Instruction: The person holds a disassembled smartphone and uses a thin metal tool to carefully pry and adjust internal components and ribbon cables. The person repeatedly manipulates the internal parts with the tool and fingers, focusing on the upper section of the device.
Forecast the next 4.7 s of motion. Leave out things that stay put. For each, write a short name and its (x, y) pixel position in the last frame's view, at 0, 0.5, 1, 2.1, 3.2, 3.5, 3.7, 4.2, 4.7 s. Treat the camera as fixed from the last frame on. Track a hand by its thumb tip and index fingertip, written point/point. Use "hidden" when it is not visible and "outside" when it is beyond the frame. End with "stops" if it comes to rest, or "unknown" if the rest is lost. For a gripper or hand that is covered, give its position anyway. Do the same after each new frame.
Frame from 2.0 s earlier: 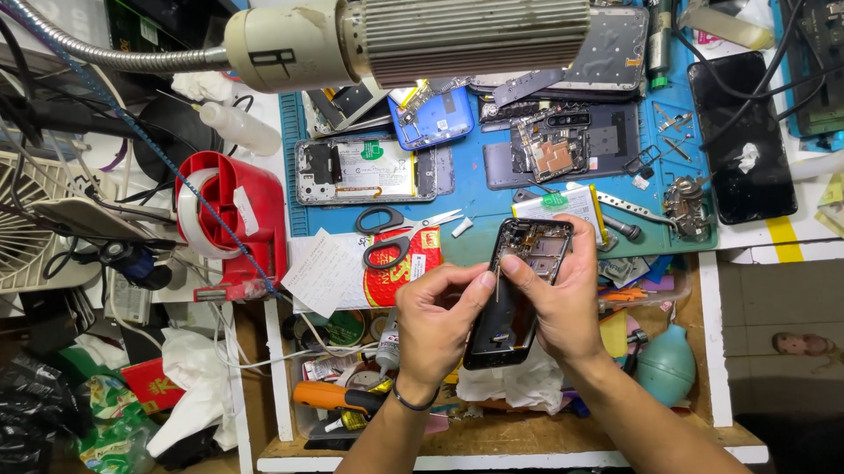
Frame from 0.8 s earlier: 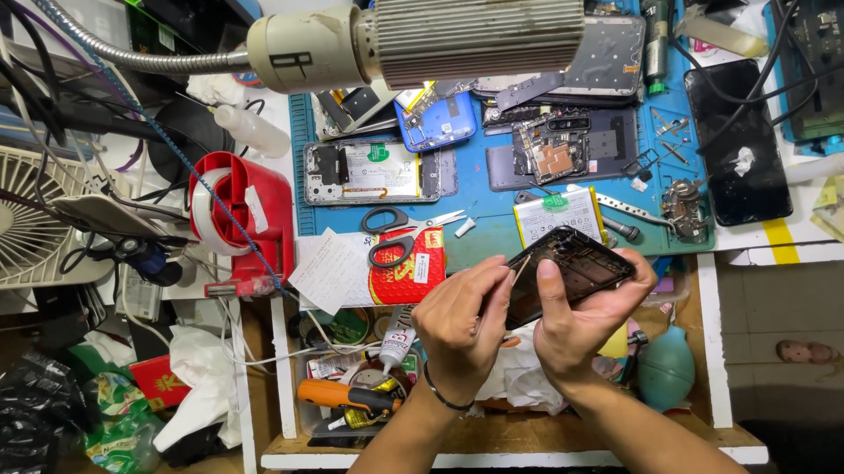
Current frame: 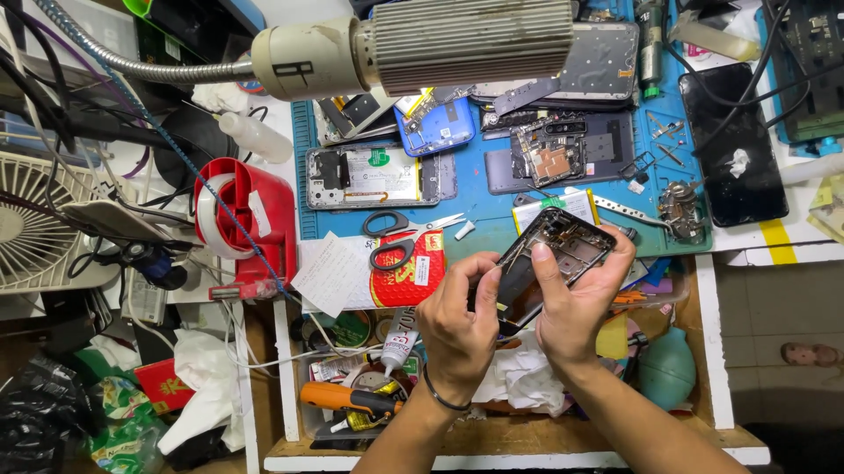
black disassembled smartphone frame: (546, 267) (532, 274) (534, 275) (526, 273) (527, 270) (534, 270) stops
thin metal tool: (508, 255) (492, 266) (498, 265) (489, 253) (489, 249) (501, 255) (505, 254) stops
left hand: (493, 271)/(490, 267) (475, 263)/(475, 263) (489, 276)/(481, 278) (483, 271)/(469, 251) (486, 267)/(476, 252) (497, 272)/(488, 256) (497, 272)/(487, 254) (498, 270)/(492, 254) (499, 270)/(495, 253)
right hand: (542, 246)/(596, 230) (531, 248)/(578, 215) (532, 253)/(574, 219) (528, 253)/(579, 212) (501, 263)/(577, 206) (503, 260)/(580, 208) stops

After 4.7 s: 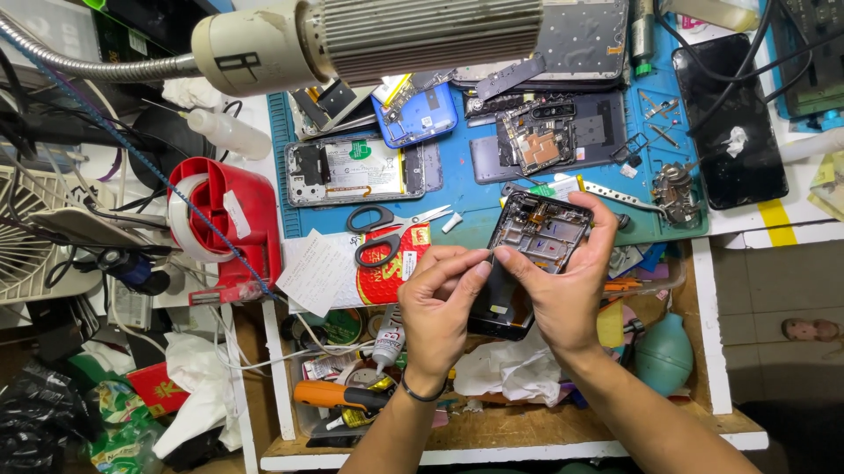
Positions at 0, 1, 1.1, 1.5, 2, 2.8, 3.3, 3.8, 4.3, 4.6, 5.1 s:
black disassembled smartphone frame: (525, 265) (524, 264) (523, 264) (522, 266) (515, 264) (516, 261) (519, 259) (506, 265) stops
thin metal tool: (496, 246) (493, 249) (493, 249) (490, 250) (466, 267) (475, 259) (476, 259) (465, 244) (475, 247) (477, 247) (468, 245)
left hand: (484, 264)/(480, 247) (480, 263)/(483, 247) (479, 263)/(483, 248) (468, 257)/(472, 248) (442, 255)/(447, 251) (463, 263)/(467, 259) (461, 263)/(464, 258) (453, 259)/(446, 251) (464, 261)/(457, 243) (468, 263)/(463, 247) (458, 259)/(459, 252)
right hand: (495, 250)/(574, 196) (497, 248)/(573, 194) (497, 249)/(572, 194) (503, 245)/(567, 195) (524, 255)/(561, 194) (487, 264)/(499, 247) (485, 258)/(500, 250) (485, 259)/(494, 253) (490, 255)/(497, 254) (490, 255)/(498, 252) (491, 255)/(491, 255)

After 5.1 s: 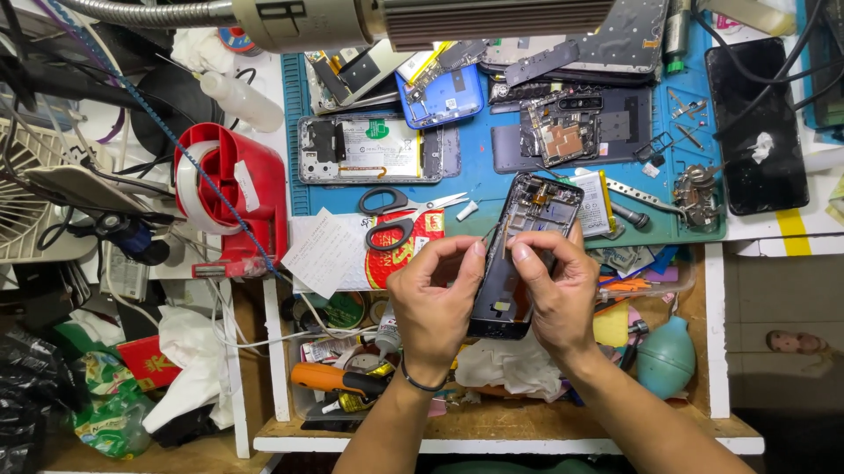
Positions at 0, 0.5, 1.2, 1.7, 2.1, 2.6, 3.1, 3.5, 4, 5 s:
right hand: (512, 245)/(510, 245) (508, 252)/(507, 240) (511, 255)/(506, 228) (513, 251)/(503, 229) (514, 249)/(504, 230) (513, 249)/(505, 229) (515, 251)/(503, 230) (514, 253)/(505, 231) (516, 252)/(507, 230) (521, 249)/(585, 189)

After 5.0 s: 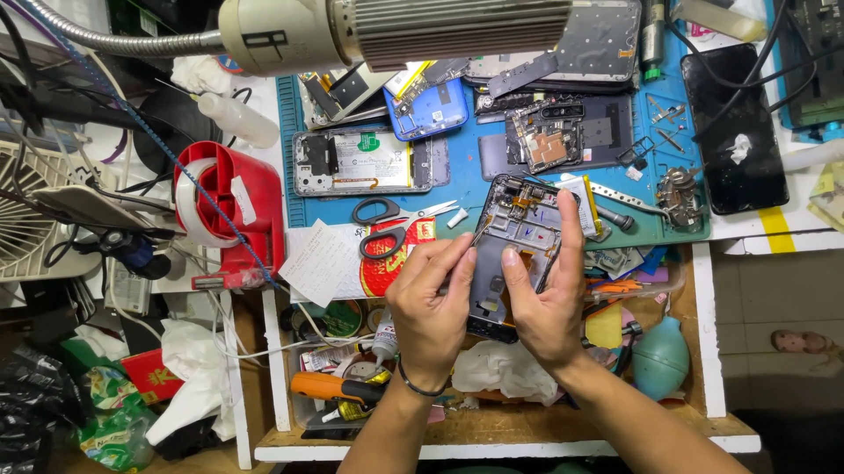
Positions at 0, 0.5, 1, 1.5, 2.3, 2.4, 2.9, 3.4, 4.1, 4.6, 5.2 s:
left hand: (469, 249)/(468, 231) (462, 244)/(465, 234) (469, 246)/(468, 238) (473, 245)/(471, 239) (465, 242)/(470, 239) (473, 247)/(473, 237) (475, 256)/(474, 239) (472, 251)/(470, 240) (468, 249)/(468, 242) (464, 251)/(465, 235) (456, 248)/(450, 234)
right hand: (507, 253)/(565, 194) (511, 258)/(562, 199) (512, 256)/(570, 196) (516, 256)/(571, 196) (522, 252)/(572, 185) (522, 252)/(572, 185) (522, 250)/(572, 187) (518, 253)/(568, 197) (515, 253)/(565, 197) (512, 253)/(561, 195) (493, 269)/(529, 217)

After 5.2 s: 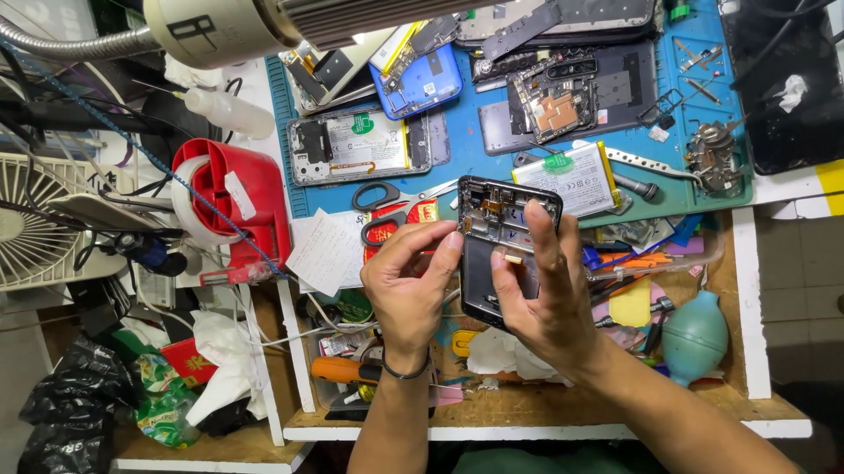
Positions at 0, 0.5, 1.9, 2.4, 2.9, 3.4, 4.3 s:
black disassembled smartphone frame: (508, 253) (507, 253) (509, 252) (520, 243) stops
left hand: (456, 235)/(450, 220) (459, 237)/(455, 229) (466, 237)/(460, 230) (485, 260)/(476, 228) (475, 247)/(475, 218) (471, 252)/(456, 218) (472, 243)/(470, 239)
right hand: (499, 255)/(530, 200) (502, 256)/(529, 206) (508, 248)/(541, 187) (519, 229)/(581, 147) (518, 239)/(601, 145) (523, 252)/(615, 162) (510, 253)/(508, 209)

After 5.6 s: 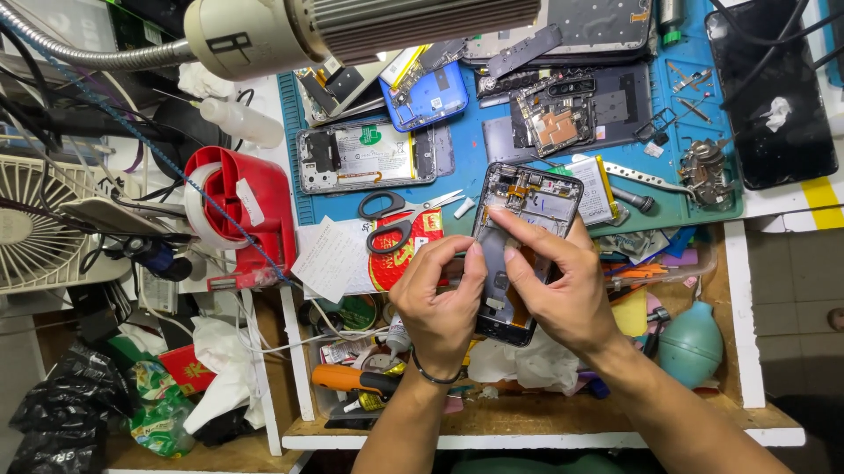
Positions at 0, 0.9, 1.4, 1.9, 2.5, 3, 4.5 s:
black disassembled smartphone frame: (522, 253) (522, 254) (513, 262) (508, 263) stops
left hand: (472, 245)/(472, 242) (474, 246)/(469, 238) (468, 238)/(462, 222) (464, 237)/(462, 234) (458, 232)/(459, 229) (466, 240)/(467, 239) (466, 239)/(465, 238)
right hand: (510, 251)/(494, 209) (512, 252)/(494, 209) (506, 259)/(485, 217) (505, 264)/(480, 224) (505, 263)/(479, 222) (506, 262)/(479, 223) (503, 262)/(475, 229)

